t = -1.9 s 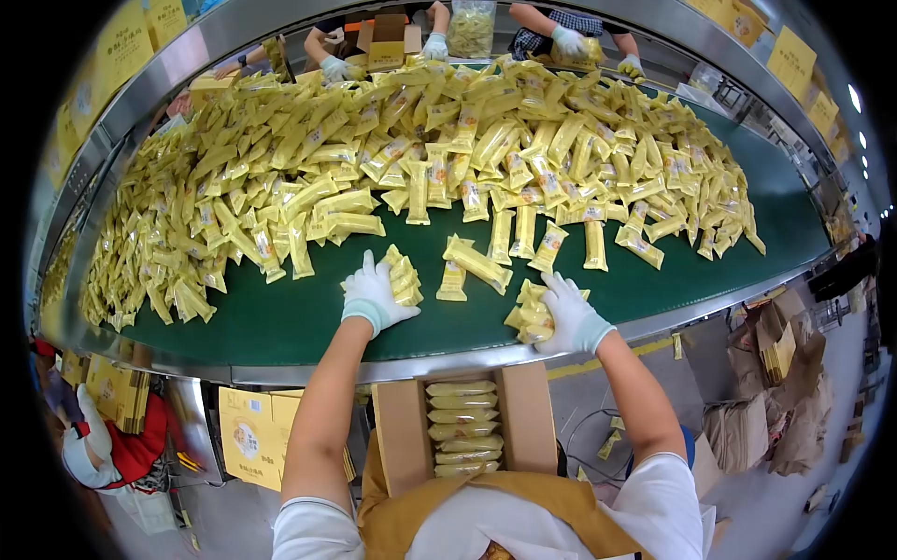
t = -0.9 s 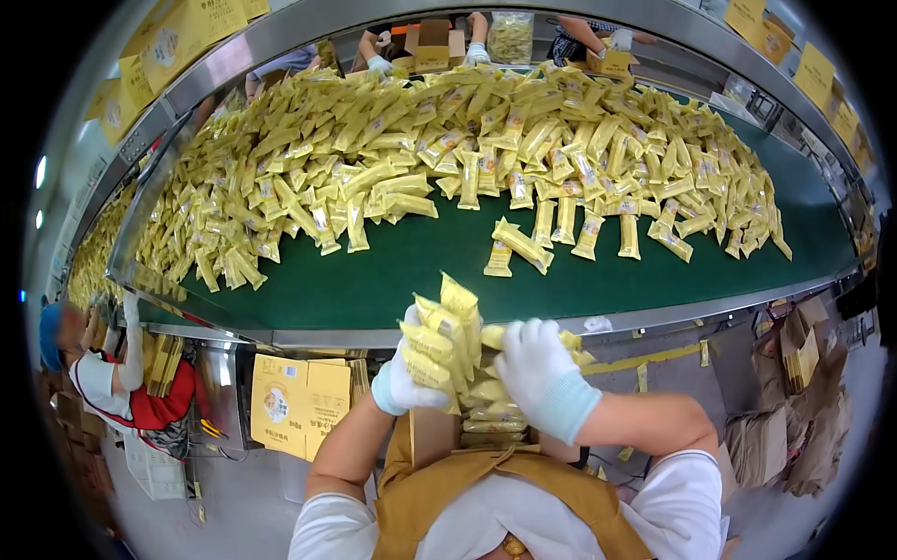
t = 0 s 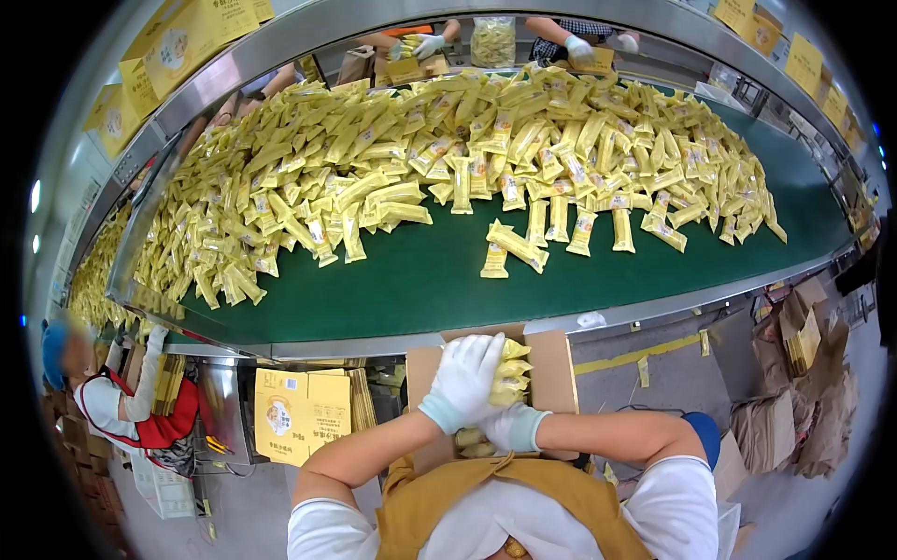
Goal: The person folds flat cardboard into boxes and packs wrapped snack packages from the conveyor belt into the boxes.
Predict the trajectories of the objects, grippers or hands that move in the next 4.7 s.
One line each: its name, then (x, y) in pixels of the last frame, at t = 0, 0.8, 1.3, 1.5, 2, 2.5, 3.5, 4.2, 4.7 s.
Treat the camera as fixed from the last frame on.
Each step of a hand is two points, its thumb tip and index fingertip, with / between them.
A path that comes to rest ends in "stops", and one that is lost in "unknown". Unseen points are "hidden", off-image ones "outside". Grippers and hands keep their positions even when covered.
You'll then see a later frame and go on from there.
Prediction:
bunch of yellow snack packs: (505, 372) (472, 373) (472, 373) (472, 373) (472, 373) (472, 373) (472, 373) (472, 373) hidden
bunch of yellow snack packs: hidden (515, 242) (501, 249) (510, 267) (477, 250) (541, 242) (558, 221) (521, 267) (446, 419)
left hand: (508, 393)/(501, 336) (452, 359)/(462, 358) (397, 310)/(377, 291) (394, 310)/(376, 292) (392, 309)/(378, 294) (387, 310)/(378, 298) (381, 311)/(377, 299) (373, 312)/(370, 304) (369, 312)/(369, 305)
right hand: (489, 445)/(474, 427) (539, 291)/(534, 292) (483, 255)/(496, 229) (519, 290)/(517, 264) (471, 269)/(486, 251) (534, 240)/(551, 227) (540, 225)/(569, 223) (516, 309)/(522, 255) (476, 431)/(455, 408)

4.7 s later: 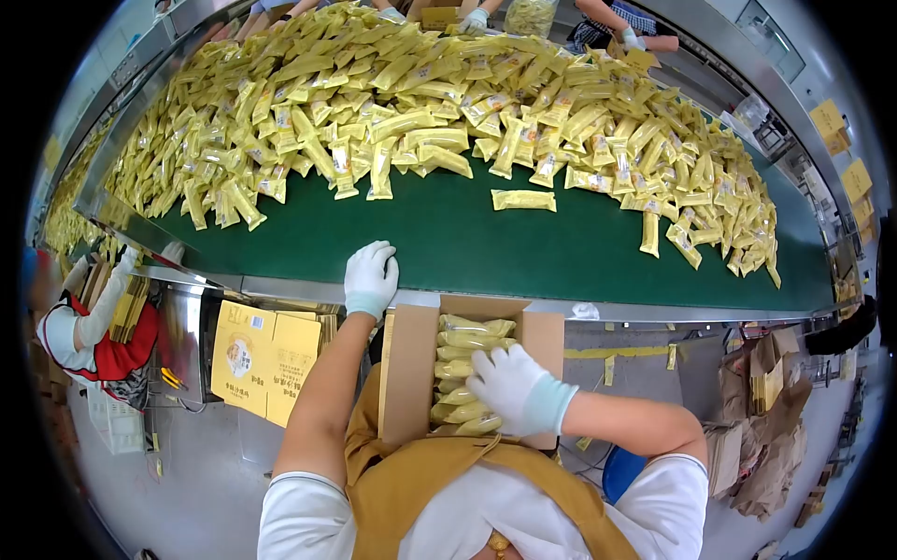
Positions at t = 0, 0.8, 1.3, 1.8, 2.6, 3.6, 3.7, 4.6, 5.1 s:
yellow cardboard box: (472, 372) (464, 364) (498, 324) (482, 282) (445, 240) (270, 36) outside outside outside
left hand: (391, 259)/(391, 251) (388, 265)/(388, 254) (410, 365)/(403, 337) (464, 372)/(408, 329) (346, 311)/(318, 284) (331, 247)/(321, 226) stops
right hand: (503, 409)/(485, 382) (484, 319)/(497, 306) (579, 307)/(583, 299) (543, 266)/(559, 268) (457, 315)/(465, 279) (280, 93)/(282, 35) outside unknown

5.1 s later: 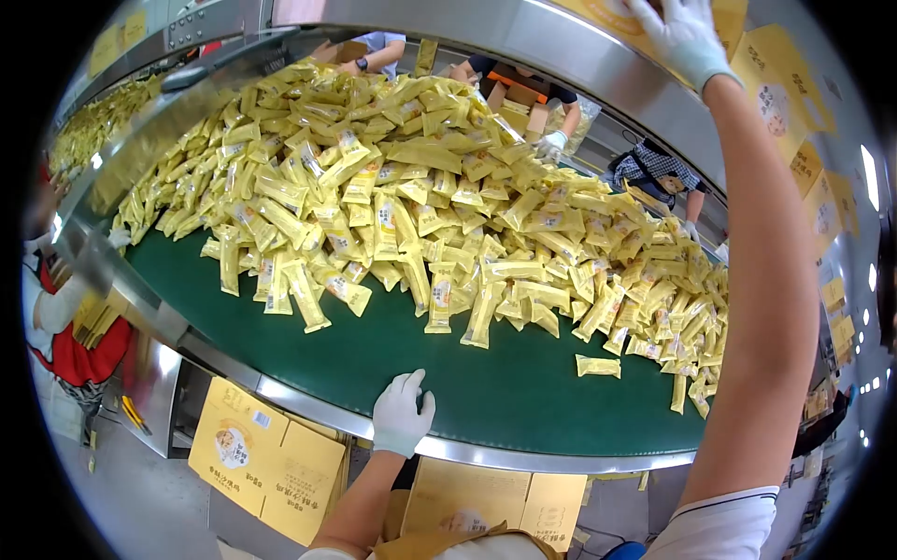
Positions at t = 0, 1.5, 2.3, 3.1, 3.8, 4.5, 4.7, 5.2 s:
yellow cardboard box: (652, 21) (773, 101) hidden hidden hidden hidden hidden hidden
yellow cardboard box: (493, 504) (589, 521) (579, 541) (519, 546) (527, 529) (479, 520) (490, 529) (468, 504)
left hand: (427, 395)/(421, 374) outside outside (531, 533)/(561, 517) outside/(556, 518) (437, 499)/(425, 496) (468, 510)/(451, 510) (437, 486)/(434, 453)
right hand: (632, 12)/outside (654, 502)/(655, 478) (638, 527)/(637, 509) outside/(565, 542) (628, 504)/(599, 485) (517, 537)/(563, 493) (520, 537)/(568, 497) (523, 479)/(530, 462)

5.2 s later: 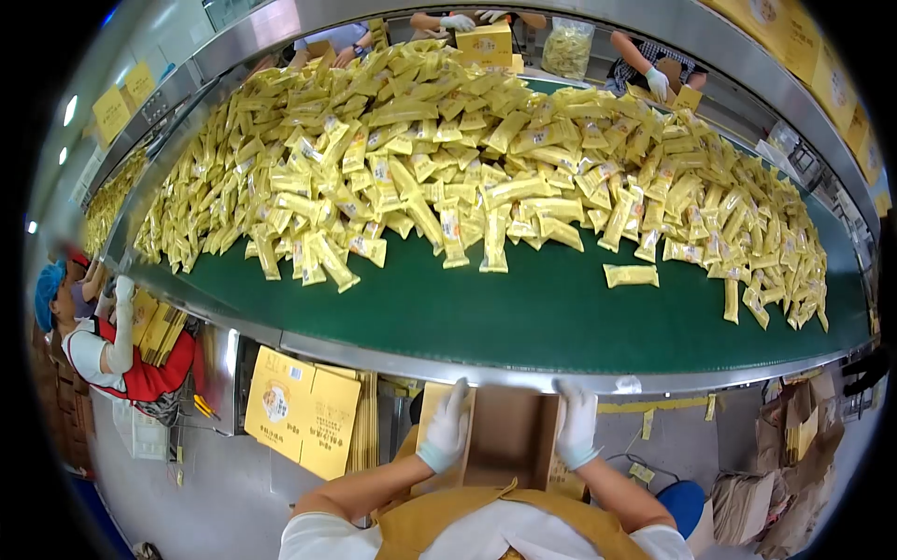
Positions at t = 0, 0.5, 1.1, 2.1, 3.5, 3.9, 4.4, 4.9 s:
heap of yellow snack packs: (512, 210) (503, 209) (523, 275) (523, 281) (523, 281) (523, 281) hidden hidden
bunch of yellow snack packs: hidden hidden hidden (419, 275) (420, 291) (422, 307) (450, 283) (499, 317)
bunch of yellow snack packs: hidden hidden hidden (582, 347) (537, 325) (553, 350) (542, 291) (569, 354)
left hand: (468, 416)/(460, 381) (485, 198)/(462, 177) (482, 305)/(486, 259) (432, 292)/(409, 282) (405, 300)/(407, 280) (429, 340)/(403, 281) (464, 289)/(468, 273) (497, 353)/(490, 294)
right hand: (558, 403)/(563, 384) (523, 196)/(545, 187) (543, 293)/(570, 266) (596, 383)/(596, 353) (548, 334)/(548, 313) (555, 380)/(568, 324) (531, 322)/(544, 281) (566, 390)/(573, 338)

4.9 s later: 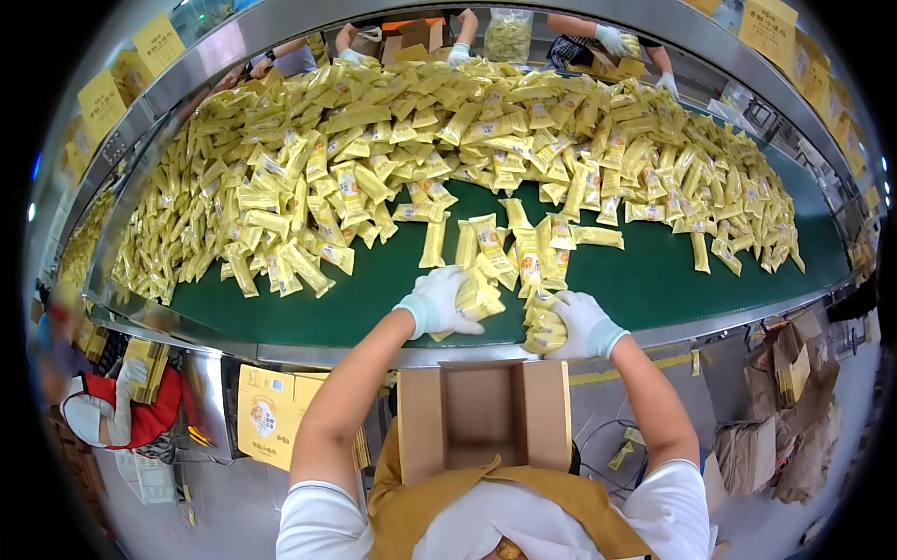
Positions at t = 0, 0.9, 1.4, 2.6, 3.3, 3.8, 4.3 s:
bunch of yellow snack packs: (474, 297) (383, 320) (499, 413) (479, 392) stops
bunch of yellow snack packs: (547, 322) (498, 425) (465, 455) (482, 442) stops
heap of yellow snack packs: hidden hidden (500, 250) (500, 250) (456, 270) (467, 271) (467, 271)
bunch of yellow snack packs: hidden hidden hidden hidden hidden (410, 326) (394, 271)
bunch of yellow snack packs: hidden hidden hidden hidden hidden (567, 283) (542, 251)
left hand: (477, 331)/(462, 277) (366, 337)/(388, 286) (492, 419)/(504, 376) (307, 248)/(278, 242) (435, 302)/(431, 263) (402, 347)/(399, 319) (422, 286)/(401, 272)
right hand: (550, 356)/(548, 306) (514, 449)/(493, 387) (453, 451)/(443, 426) (582, 251)/(595, 229) (493, 270)/(500, 245) (580, 309)/(576, 273) (538, 278)/(555, 257)

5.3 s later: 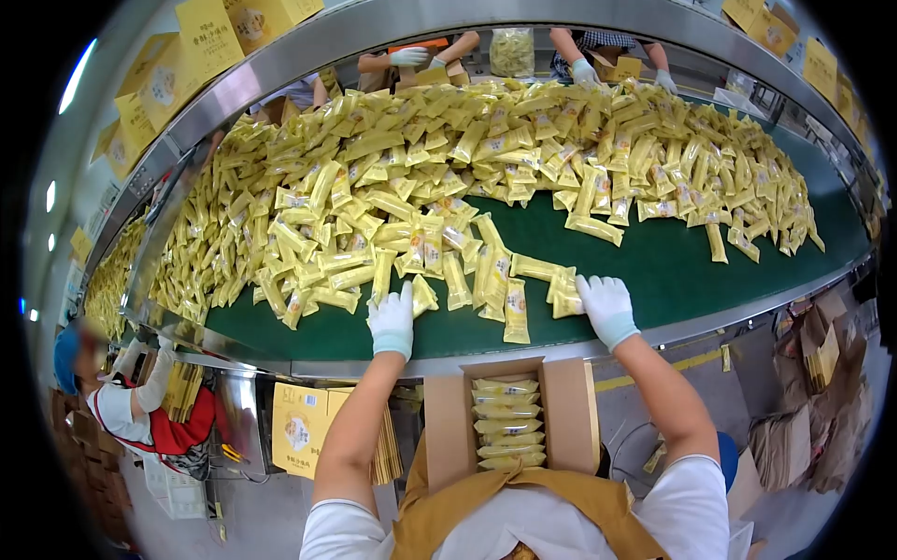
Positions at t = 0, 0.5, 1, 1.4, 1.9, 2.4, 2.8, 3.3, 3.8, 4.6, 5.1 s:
bunch of yellow snack packs: (416, 297) (431, 322) (396, 275) (401, 306) (407, 308) (412, 332) (524, 404) (522, 398) (516, 399) (504, 395) (504, 395)
bunch of yellow snack packs: (565, 293) (559, 276) (545, 294) (588, 315) (582, 302) (515, 416) (492, 459) (495, 460) (509, 447) stops
bunch of yellow snack packs: hidden hidden hidden hidden hidden hidden hidden (515, 323) (507, 314) (572, 306) (549, 326)
left hand: (413, 316)/(405, 283) (437, 349)/(405, 296) (418, 281)/(387, 265) (416, 339)/(382, 299) (425, 331)/(378, 286) (433, 379)/(398, 298) (523, 439)/(521, 361) (507, 418)/(518, 372) (489, 430)/(511, 405) (401, 330)/(398, 317) (404, 330)/(402, 320)
right hand: (583, 299)/(585, 286) (555, 309)/(573, 270) (541, 325)/(555, 284) (593, 347)/(602, 306) (581, 334)/(594, 293) (547, 431)/(538, 403) (484, 449)/(471, 432) (507, 461)/(502, 449) (486, 311)/(481, 292) (598, 307)/(590, 285) (570, 332)/(563, 317)

